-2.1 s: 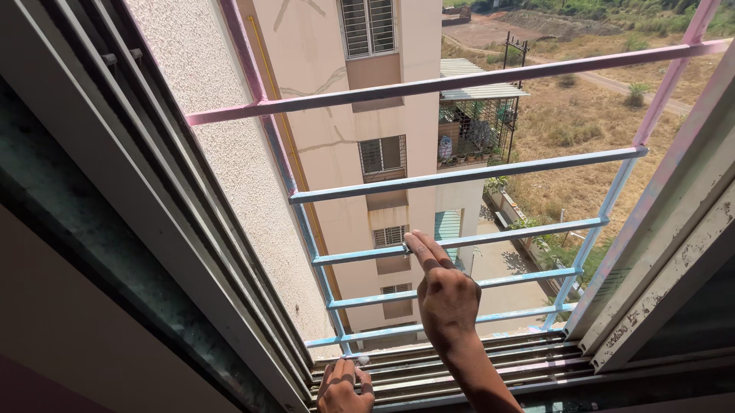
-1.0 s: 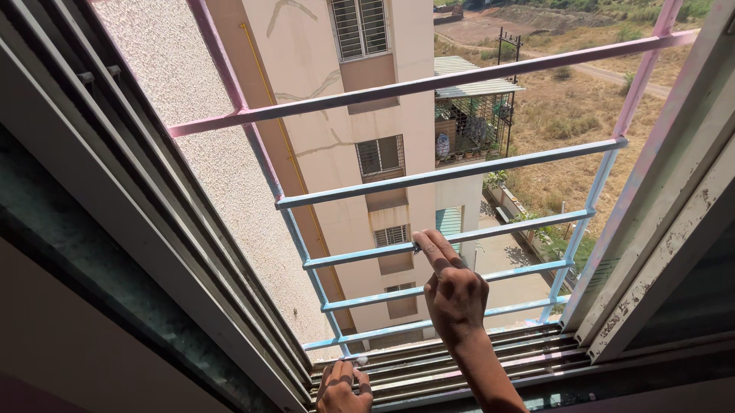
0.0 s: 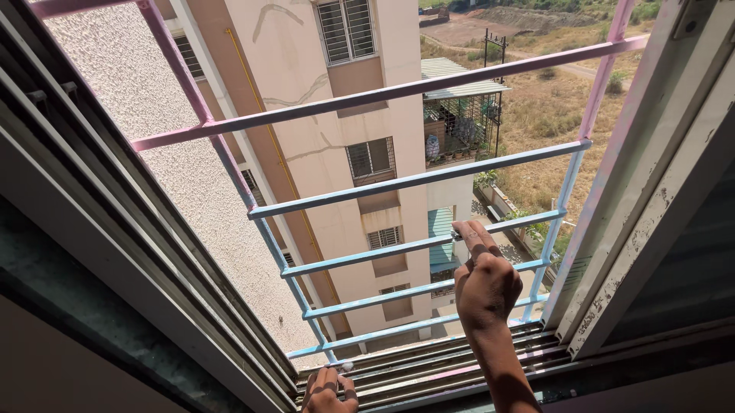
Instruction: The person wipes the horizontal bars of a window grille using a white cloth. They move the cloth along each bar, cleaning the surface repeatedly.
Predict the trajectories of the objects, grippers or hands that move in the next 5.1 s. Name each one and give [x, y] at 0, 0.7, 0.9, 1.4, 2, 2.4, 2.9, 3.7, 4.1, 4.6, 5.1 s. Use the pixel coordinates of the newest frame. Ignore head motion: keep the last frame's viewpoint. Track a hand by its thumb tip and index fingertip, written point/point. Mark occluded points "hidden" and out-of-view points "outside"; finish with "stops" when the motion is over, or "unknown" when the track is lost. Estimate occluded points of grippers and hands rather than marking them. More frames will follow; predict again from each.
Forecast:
small white cloth: [456, 232] [376, 248] [411, 242] [402, 249] [512, 224] [540, 212] [472, 225] [412, 241] [397, 245] [426, 239] [387, 247]
right hand: [459, 266]/[447, 226] [409, 266]/[385, 242] [432, 263]/[415, 233] [439, 261]/[418, 238] [503, 251]/[489, 220] [534, 235]/[526, 206] [498, 247]/[484, 216] [451, 255]/[429, 225] [438, 264]/[414, 237] [432, 265]/[415, 233] [392, 272]/[382, 245]

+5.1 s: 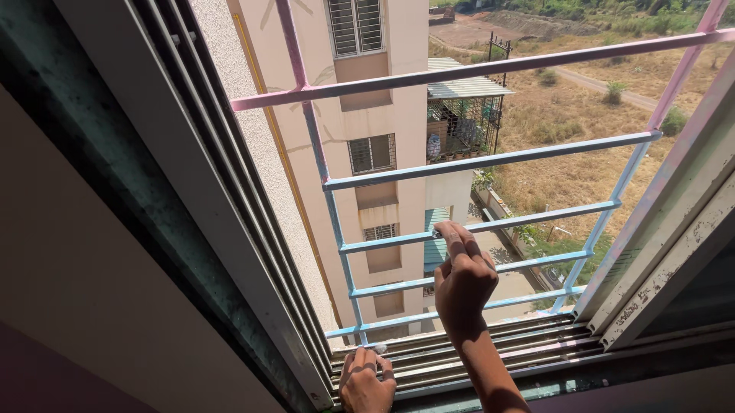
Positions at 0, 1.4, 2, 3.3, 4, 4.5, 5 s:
small white cloth: [436, 232] [366, 243] [480, 227] [505, 218] [591, 205] [533, 215] [554, 212]
right hand: [439, 257]/[433, 228] [403, 253]/[381, 238] [479, 255]/[469, 225] [529, 229]/[511, 209] [584, 231]/[577, 195] [569, 237]/[554, 207] [565, 235]/[554, 203]

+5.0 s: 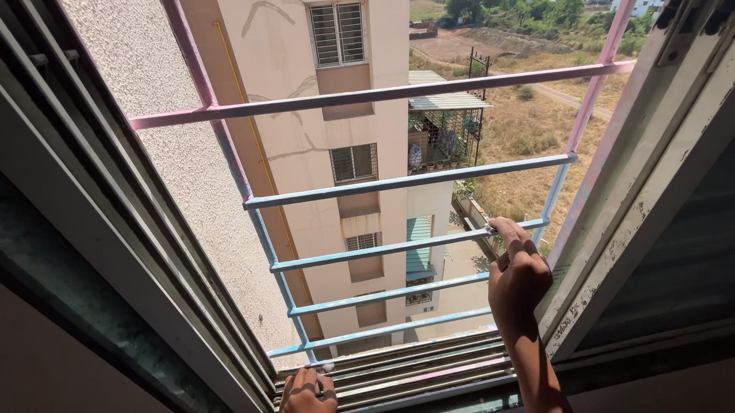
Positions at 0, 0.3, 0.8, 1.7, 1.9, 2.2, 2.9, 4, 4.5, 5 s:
small white cloth: [490, 228] [431, 239] [472, 233] [391, 243] [383, 248] [300, 259] [320, 255] [379, 248] stops
left hand: [324, 377]/[319, 376] [325, 378]/[320, 383] [325, 376]/[320, 377] [329, 370]/[322, 361] [332, 375]/[327, 370] [329, 370]/[327, 369] [329, 368]/[325, 366] [328, 372]/[325, 373] [325, 373]/[322, 371] [320, 365]/[319, 366]
right hand: [501, 251]/[489, 219] [466, 249]/[448, 228] [483, 256]/[465, 229] [415, 260]/[398, 231] [398, 264]/[377, 243] [341, 264]/[320, 248] [345, 270]/[328, 246] [391, 268]/[375, 243] [409, 259]/[389, 238] [417, 256]/[396, 239]

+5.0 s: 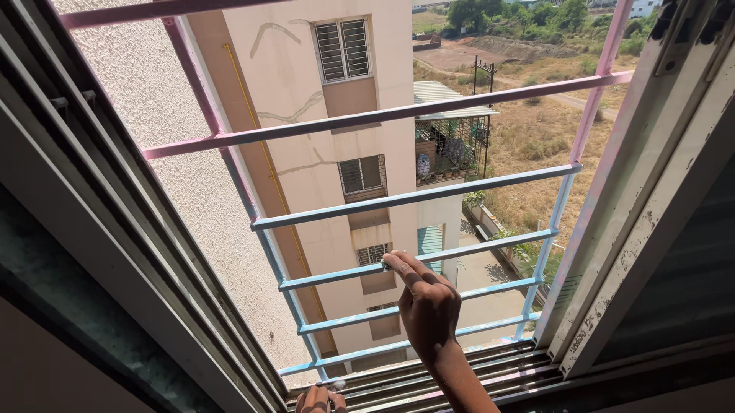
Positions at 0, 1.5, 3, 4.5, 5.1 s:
small white cloth: [386, 264] [502, 242] [510, 236] [413, 258] [440, 247]
left hand: [332, 382]/[331, 383] [332, 384]/[330, 386] [335, 383]/[337, 382] [336, 397]/[333, 402] [341, 393]/[337, 392]
right hand: [423, 270]/[402, 253] [520, 268]/[509, 232] [510, 263]/[498, 232] [445, 270]/[423, 250] [448, 276]/[434, 247]

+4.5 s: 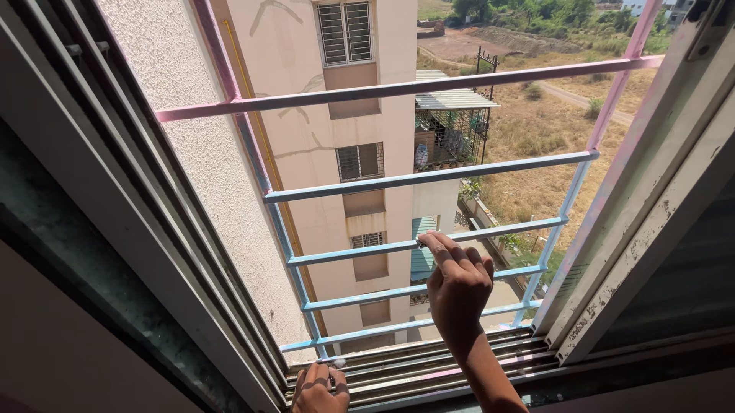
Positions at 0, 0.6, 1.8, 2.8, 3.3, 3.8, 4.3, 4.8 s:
small white cloth: [420, 241] [447, 232] [366, 251] [307, 260] [347, 250] [359, 253] [401, 246] [496, 227]
right hand: [452, 254]/[432, 233] [453, 261]/[441, 231] [385, 265]/[366, 249] [337, 263]/[321, 250] [347, 266]/[336, 252] [391, 266]/[373, 249] [430, 265]/[417, 241] [496, 255]/[486, 225]

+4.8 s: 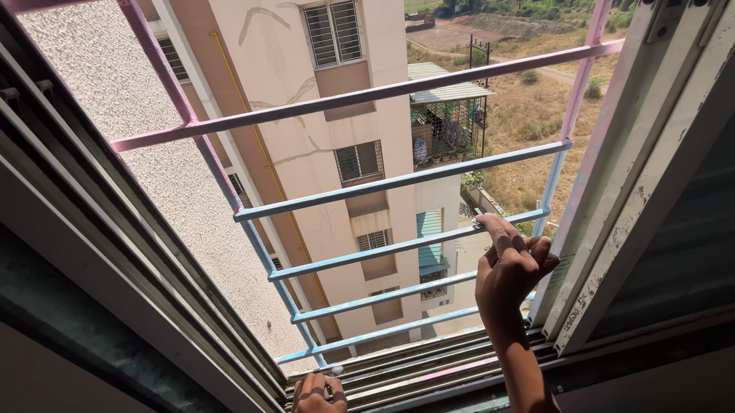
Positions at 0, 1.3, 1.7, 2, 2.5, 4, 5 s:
small white cloth: [479, 223] [486, 222] [502, 220] [476, 225] [526, 212] [499, 218] [407, 242]
right hand: [481, 250]/[468, 221] [519, 235]/[500, 219] [528, 240]/[511, 216] [510, 243]/[492, 214] [528, 236]/[513, 210] [493, 248]/[483, 215] [445, 252]/[426, 231]

